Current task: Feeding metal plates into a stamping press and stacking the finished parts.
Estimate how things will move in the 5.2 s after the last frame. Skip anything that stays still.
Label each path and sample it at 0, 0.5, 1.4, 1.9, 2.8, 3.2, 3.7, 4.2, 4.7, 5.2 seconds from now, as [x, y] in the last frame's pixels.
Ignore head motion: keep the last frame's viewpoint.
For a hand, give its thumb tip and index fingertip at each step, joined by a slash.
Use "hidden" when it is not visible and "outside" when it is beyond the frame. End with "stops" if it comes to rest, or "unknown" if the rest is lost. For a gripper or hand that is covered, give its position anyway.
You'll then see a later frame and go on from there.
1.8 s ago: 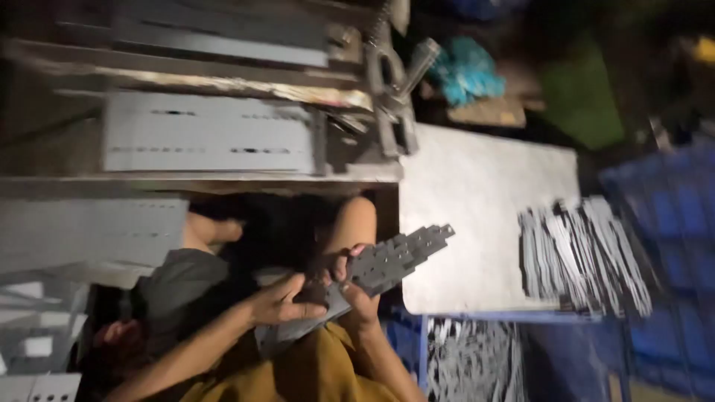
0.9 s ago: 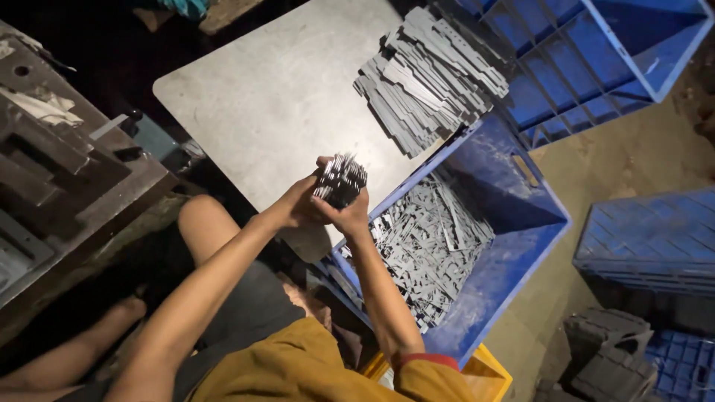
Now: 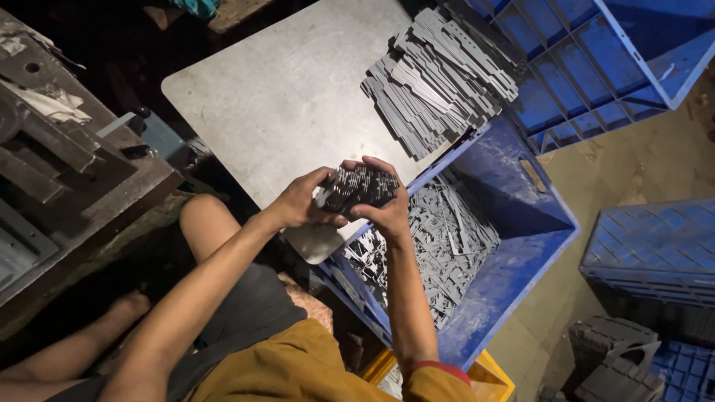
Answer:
bundle of stamped metal strips: [357, 190] [358, 195] [369, 204] [364, 198] [359, 212] [360, 206] [364, 214] [324, 257] [274, 273] [390, 144]
left hand: [345, 224]/[342, 179] [344, 225]/[344, 177] [350, 239]/[354, 174] [352, 229]/[353, 182] [359, 227]/[357, 186] [349, 229]/[347, 190] [349, 233]/[356, 198] [310, 273]/[310, 237] [279, 282]/[282, 266] [241, 271]/[236, 239]
right hand: [349, 208]/[363, 159] [349, 210]/[361, 166] [355, 209]/[370, 172] [355, 211]/[369, 172] [347, 215]/[371, 152] [356, 220]/[360, 174] [335, 214]/[352, 182] [379, 253]/[425, 174] [304, 304]/[298, 238] [375, 175]/[403, 127]

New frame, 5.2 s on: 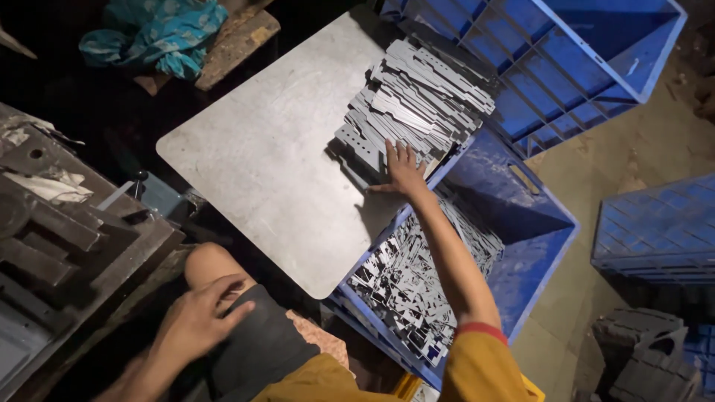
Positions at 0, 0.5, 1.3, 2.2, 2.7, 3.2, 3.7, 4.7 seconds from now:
bundle of stamped metal strips: [366, 156] [347, 147] [354, 139] [356, 153] [356, 157] [289, 262] stops
left hand: [251, 305]/[242, 275] [246, 310]/[238, 284] [246, 315]/[241, 296] [241, 315]/[238, 299] [238, 310]/[235, 295] [163, 355]/[159, 342] [49, 385]/outside outside
right hand: [367, 192]/[384, 143] [350, 172]/[383, 136] [358, 162]/[386, 126] [378, 167]/[395, 143] [383, 154]/[406, 138] [389, 145]/[414, 123] outside [41, 399]/outside

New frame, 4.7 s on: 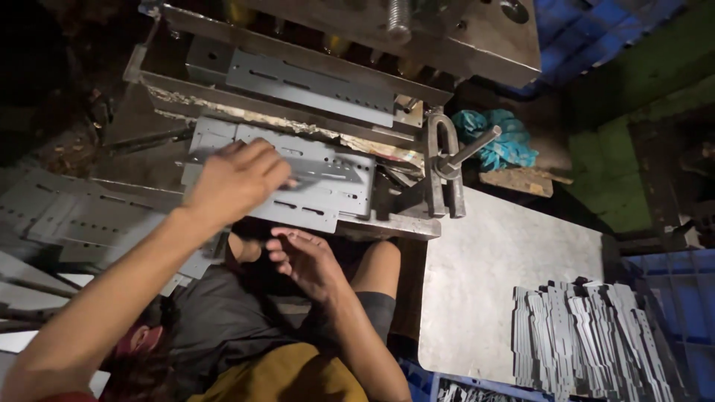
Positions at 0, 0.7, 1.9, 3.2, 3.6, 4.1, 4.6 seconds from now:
perforated grey metal plate: [311, 89] [313, 90] [324, 276] [310, 97] [331, 245] [459, 291] [465, 277]
perforated grey metal plate: [263, 188] [156, 213] [310, 92] [321, 263] [297, 102] [311, 97] [311, 97]
perforated grey metal plate: hidden [287, 159] [287, 159] [287, 159] [287, 159] [283, 174] [255, 172]
left hand: [275, 179]/[276, 173] [135, 260]/[136, 271] [286, 276]/[312, 246] [283, 250]/[304, 227] [261, 133]/[260, 107] [299, 236]/[320, 186] [257, 201]/[266, 180]
right hand: [291, 236]/[276, 233] [354, 117]/[338, 125] [361, 210]/[359, 207] [353, 185]/[345, 182] [405, 244]/[403, 243] [460, 323]/[447, 313] [398, 141]/[384, 140]

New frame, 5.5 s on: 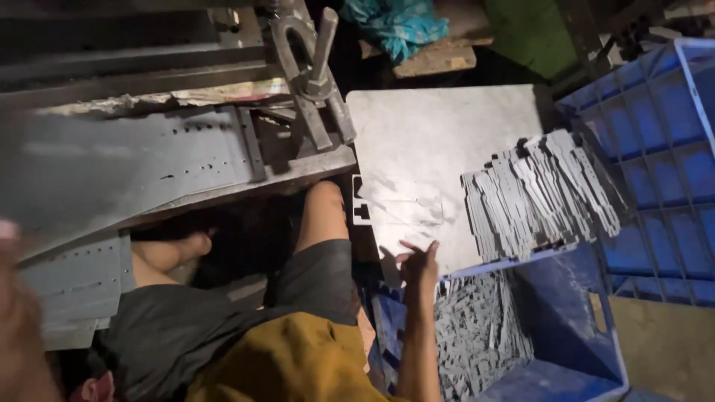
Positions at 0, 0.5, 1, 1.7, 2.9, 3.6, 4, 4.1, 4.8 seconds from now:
perforated grey metal plate: [416, 203] [413, 224] stops
perforated grey metal plate: [84, 179] [129, 69] [129, 69] [129, 69] [160, 232] [51, 192] [136, 77] [138, 69] [142, 70]
perforated grey metal plate: [151, 162] [151, 162] [101, 212] [60, 248] [165, 75] [158, 73] [226, 249] [232, 246] [239, 265]
left hand: [110, 244]/[88, 219] [162, 72]/[195, 93] [89, 245]/[128, 200] [61, 291]/[75, 285] [131, 250]/[145, 211] [44, 238]/[36, 196] [113, 77]/[149, 81] [105, 79]/[143, 82] [228, 185]/[262, 195]
right hand: [435, 244]/[401, 245] [321, 241]/[290, 253] [311, 240]/[286, 258] [220, 104]/[205, 115] [235, 128]/[222, 117] [248, 104]/[231, 113] [307, 240]/[293, 247] [312, 244]/[300, 257] [321, 237]/[306, 239]

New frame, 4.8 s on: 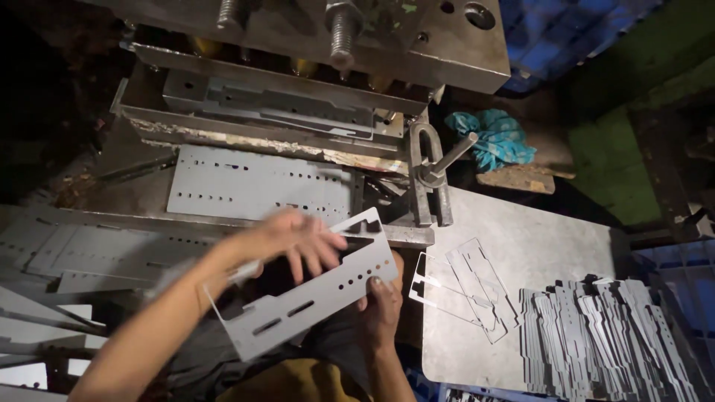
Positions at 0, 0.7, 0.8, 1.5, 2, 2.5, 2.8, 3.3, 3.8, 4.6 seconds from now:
perforated grey metal plate: [449, 290] [449, 290] [449, 290] [449, 290] [449, 290] [449, 290] [449, 290] [449, 290] [449, 290] [406, 286]
perforated grey metal plate: [290, 109] [290, 109] [293, 125] [466, 293] [466, 293] hidden hidden hidden hidden hidden
perforated grey metal plate: [304, 286] [219, 224] [212, 203] [280, 112] [285, 112] [417, 315] [282, 330] [444, 312] [449, 316] hidden
perforated grey metal plate: [264, 188] [264, 188] [264, 188] [264, 188] [255, 190] [189, 175] [190, 172] [272, 130] [280, 109] [280, 109]
perforated grey metal plate: hidden hidden hidden hidden hidden [269, 199] [269, 199] [269, 199] [270, 196] [180, 227]
left hand: [320, 215]/[339, 229] [181, 241]/[183, 208] [180, 224]/[176, 191] [283, 233]/[292, 182] [259, 227]/[269, 177] [236, 199]/[253, 174] [207, 187]/[216, 171] [255, 157]/[261, 162] [307, 223]/[309, 178] [153, 246]/[165, 252]
right hand: [377, 280]/[362, 278] [335, 141]/[319, 137] [336, 131]/[317, 139] [468, 348]/[460, 338] [336, 144]/[322, 146] [440, 312]/[417, 294] [333, 368]/[305, 306] [401, 331]/[436, 287] [452, 302]/[467, 284] [381, 289]/[401, 278]

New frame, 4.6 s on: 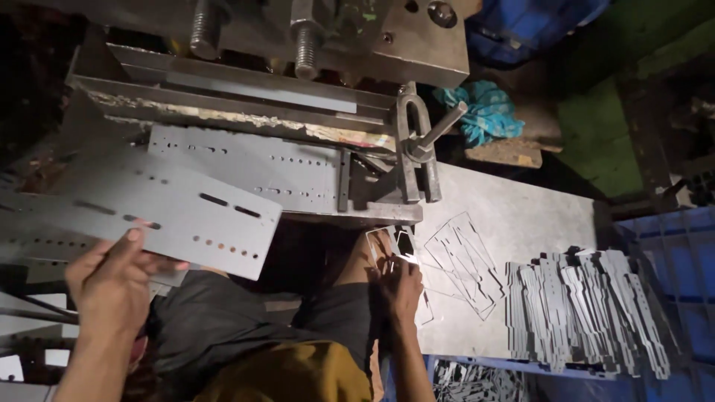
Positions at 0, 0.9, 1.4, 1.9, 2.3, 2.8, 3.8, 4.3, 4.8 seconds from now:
perforated grey metal plate: [263, 89] [265, 93] [311, 275] [291, 284] [263, 283] [201, 236] [286, 97] [298, 112] [440, 265]
perforated grey metal plate: [162, 212] [104, 225] [264, 102] [264, 102] [264, 102] [264, 102] [344, 275] [240, 232] [300, 101]
left hand: [136, 233]/[149, 239] [95, 263]/[113, 261] [251, 90]/[267, 108] [259, 268]/[284, 264] [252, 301]/[276, 285] [173, 270]/[186, 231] [330, 243]/[350, 244] [210, 247]/[223, 216] [282, 105]/[294, 119]
right hand: [374, 272]/[395, 260] [310, 122]/[293, 132] [364, 290]/[348, 292] [284, 254]/[267, 250] [186, 287]/[168, 294] [330, 172]/[317, 171] [399, 241]/[388, 239] [351, 128]/[335, 128] [472, 304]/[471, 304]

